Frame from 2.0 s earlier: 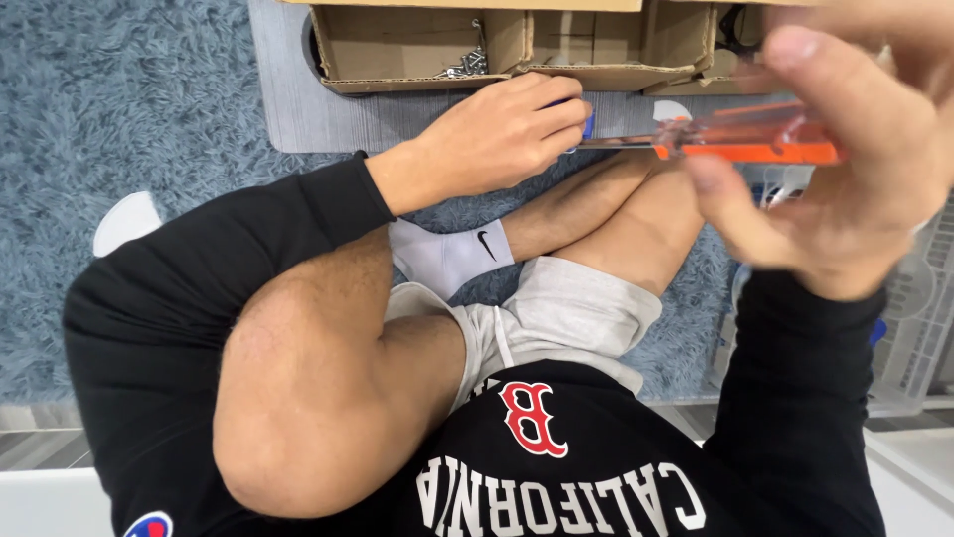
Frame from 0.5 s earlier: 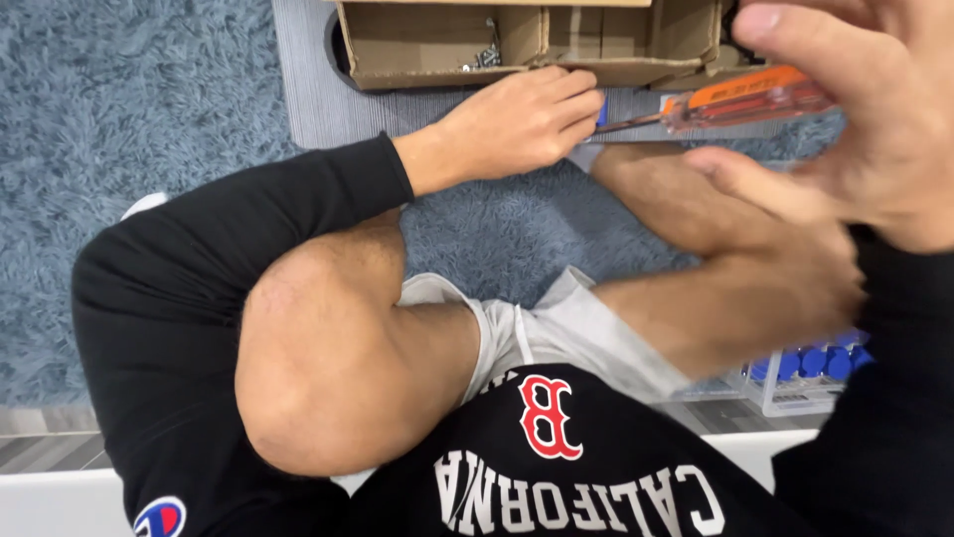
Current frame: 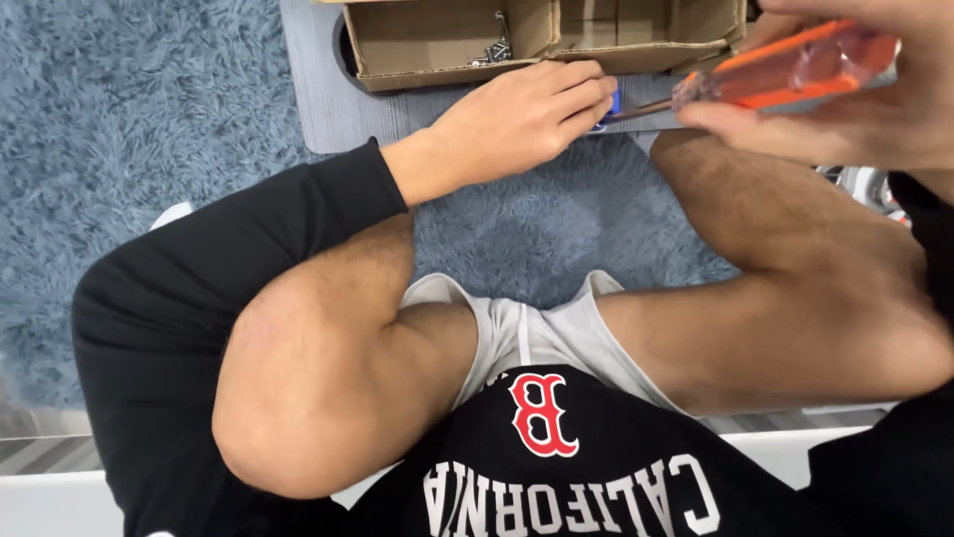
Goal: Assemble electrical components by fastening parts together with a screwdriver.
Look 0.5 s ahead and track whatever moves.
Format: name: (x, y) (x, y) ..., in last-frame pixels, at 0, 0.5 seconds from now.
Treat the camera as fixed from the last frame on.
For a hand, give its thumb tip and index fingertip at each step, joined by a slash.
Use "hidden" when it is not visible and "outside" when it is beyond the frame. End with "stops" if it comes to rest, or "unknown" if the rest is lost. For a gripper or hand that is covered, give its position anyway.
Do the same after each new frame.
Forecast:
orange and clear handled screwdriver: (753, 79) (714, 86)
right hand: (686, 119)/(730, 33) (714, 117)/(733, 11)

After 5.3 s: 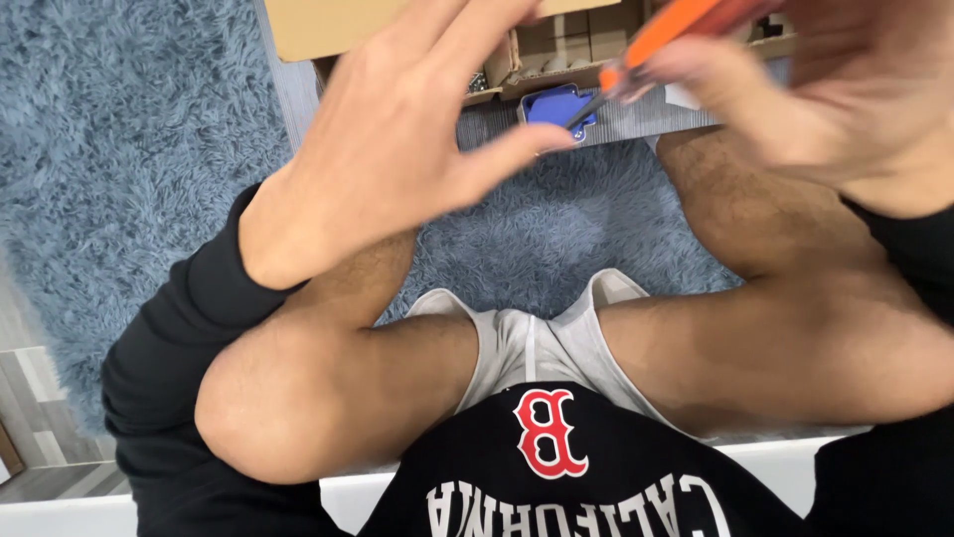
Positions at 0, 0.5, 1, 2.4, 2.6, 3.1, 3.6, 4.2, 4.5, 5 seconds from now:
orange and clear handled screwdriver: (663, 37) (595, 72) (545, 87) (578, 129) (594, 112) (605, 129) (599, 126) (605, 130) (602, 106) (598, 132)
blue-capped electrical socket with white base: (558, 113) (558, 113) (558, 113) (537, 132) hidden hidden hidden hidden hidden (539, 131)
left hand: (569, 140)/(537, 12) (576, 126)/outside (538, 95)/(585, 14) (625, 160)/(660, 74) (573, 117)/(673, 61) (582, 116)/(675, 77) (585, 126)/(670, 71) (591, 117)/(674, 79) (626, 175)/(665, 98) (598, 149)/(679, 95)
right hand: (647, 47)/(652, 59) (563, 173)/(605, 80) (588, 123)/(565, 69) (583, 170)/(569, 138) (594, 174)/(586, 132) (604, 175)/(585, 156) (611, 181)/(590, 148) (615, 189)/(588, 142) (621, 198)/(590, 144) (605, 181)/(573, 143)

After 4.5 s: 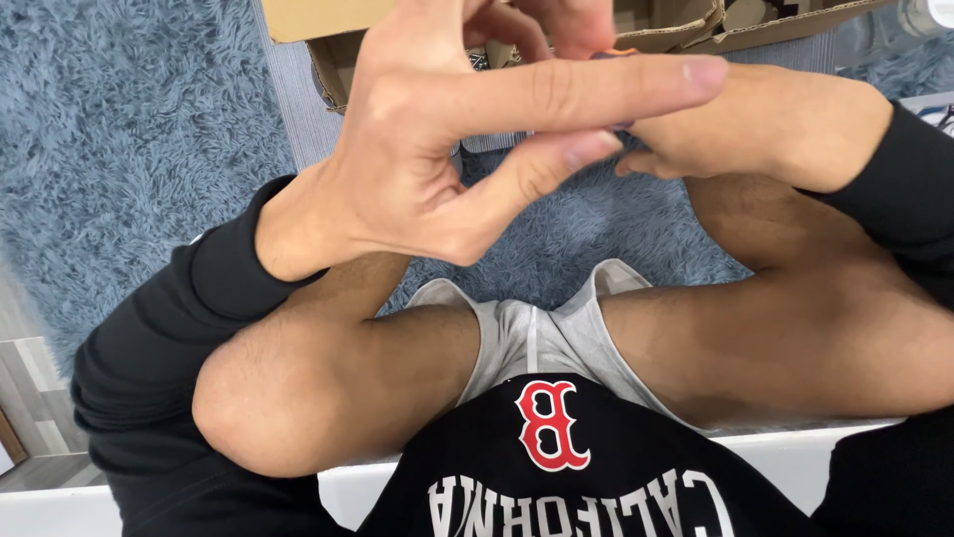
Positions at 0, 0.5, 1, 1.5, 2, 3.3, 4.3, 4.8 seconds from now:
orange and clear handled screwdriver: (614, 90) (610, 117) (613, 126) (605, 113) (594, 113) (580, 109) (593, 130) (522, 86)
blue-capped electrical socket with white base: hidden (544, 117) hidden hidden hidden (539, 115) (564, 105) (576, 100)
left hand: (639, 164)/(683, 80) (610, 135)/(699, 76) (600, 132)/(700, 88) (572, 119)/(687, 46) (573, 91)/(680, 52) (609, 116)/(671, 39) (592, 124)/(661, 73) (530, 100)/(535, 87)
right hand: (627, 189)/(595, 133) (610, 172)/(578, 132) (619, 177)/(596, 123) (605, 186)/(564, 125) (596, 176)/(574, 119) (586, 167)/(587, 137) (583, 173)/(575, 139) (598, 183)/(570, 127)

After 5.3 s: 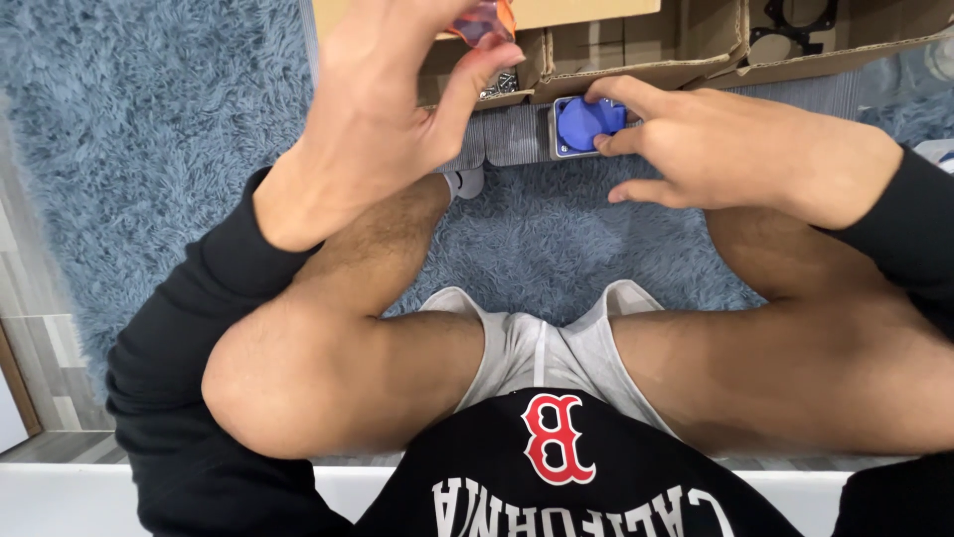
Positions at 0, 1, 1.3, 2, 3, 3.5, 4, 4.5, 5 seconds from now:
orange and clear handled screwdriver: (484, 25) (496, 119) (517, 123) (463, 84) (455, 46) (508, 47) (539, 48) (567, 61) (567, 53)
blue-capped electrical socket with white base: (586, 125) (593, 126) (593, 126) (593, 126) (593, 126) (584, 133) (581, 139) (581, 147) (580, 138)
small silver screw: hidden hidden (597, 92) (612, 94) (602, 118) hidden hidden hidden hidden
left hand: (508, 46)/(490, 16) (567, 109)/outside (579, 149)/outside (546, 143)/(506, 18) (549, 137)/(487, 3) (557, 91)/outside (582, 79)/(519, 8) (615, 110)/(564, 29) (569, 48)/(565, 49)
right hand: (620, 201)/(600, 141) (596, 119)/(587, 54) (603, 113)/(582, 83) (607, 114)/(601, 92) (597, 138)/(592, 110) (595, 159)/(575, 103) (612, 156)/(573, 126) (610, 162)/(608, 118) (613, 155)/(578, 123)

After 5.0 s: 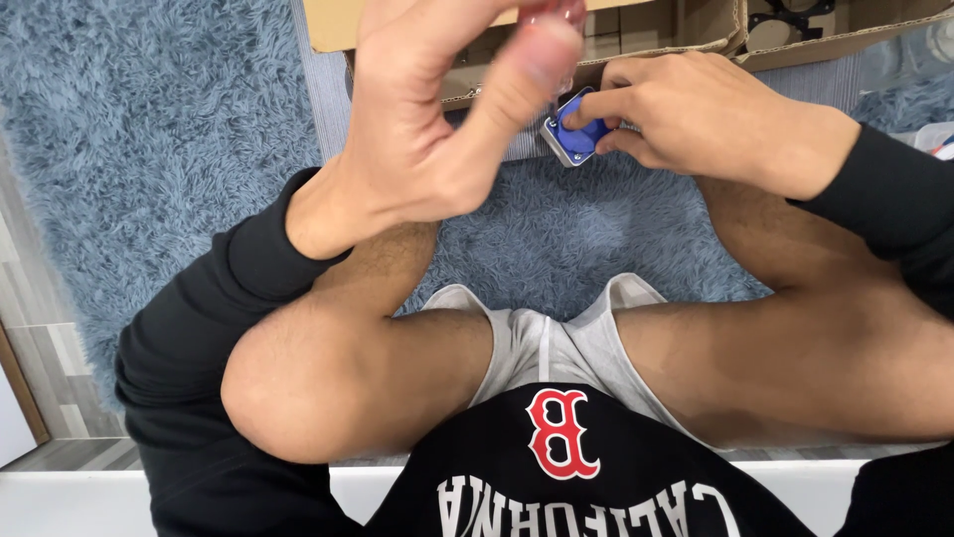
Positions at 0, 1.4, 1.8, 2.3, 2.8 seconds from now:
orange and clear handled screwdriver: (556, 45) (563, 76) (590, 79) (596, 87) (612, 61)
left hand: (557, 39)/(554, 40) (530, 51)/(607, 18) (589, 48)/outside (614, 58)/outside outside

